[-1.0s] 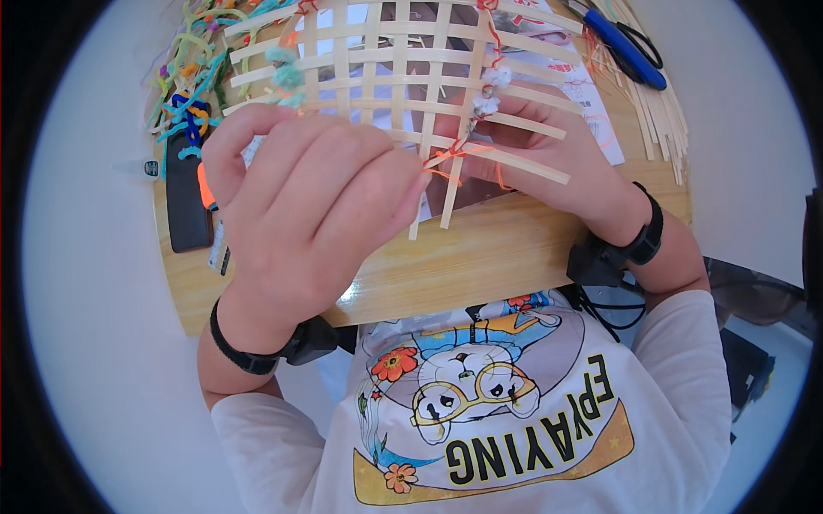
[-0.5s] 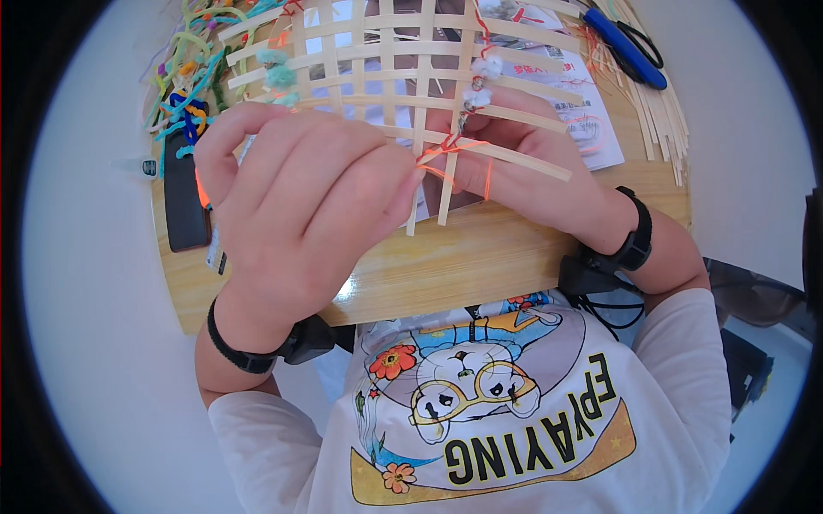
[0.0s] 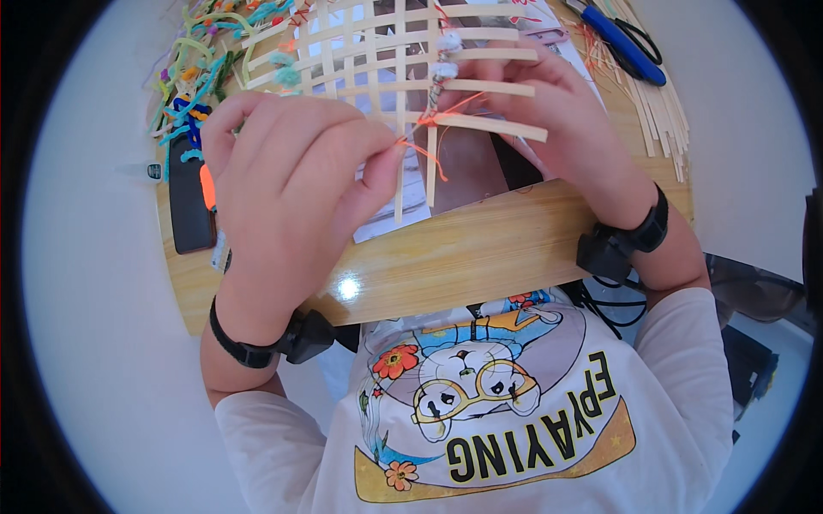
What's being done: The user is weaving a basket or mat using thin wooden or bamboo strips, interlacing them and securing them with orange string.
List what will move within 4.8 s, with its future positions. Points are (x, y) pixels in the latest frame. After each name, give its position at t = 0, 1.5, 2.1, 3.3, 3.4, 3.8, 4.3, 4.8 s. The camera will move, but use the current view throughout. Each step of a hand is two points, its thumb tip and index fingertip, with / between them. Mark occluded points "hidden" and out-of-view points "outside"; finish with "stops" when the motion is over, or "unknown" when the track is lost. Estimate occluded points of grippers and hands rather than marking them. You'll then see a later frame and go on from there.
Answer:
woven bamboo strip lattice: (364, 62) (362, 54) (357, 54) (348, 57) (351, 59) (364, 69) (361, 77) (356, 48)
orange string: (437, 122) (452, 132) (454, 128) (475, 91) (478, 93) (496, 122) (518, 191) (484, 198)
left hand: (372, 146)/(372, 147) (374, 137)/(374, 136) (368, 132)/(367, 131) (360, 118)/(353, 118) (361, 119)/(355, 120) (372, 127)/(362, 124) (376, 128)/(365, 126) (372, 119)/(366, 115)
right hand: (492, 94)/(484, 91) (481, 127)/(476, 113) (518, 170)/(515, 156) (628, 79)/(617, 82) (656, 91)/(645, 92) (755, 217)/(749, 208) (786, 373)/(775, 385) (506, 144)/(482, 103)

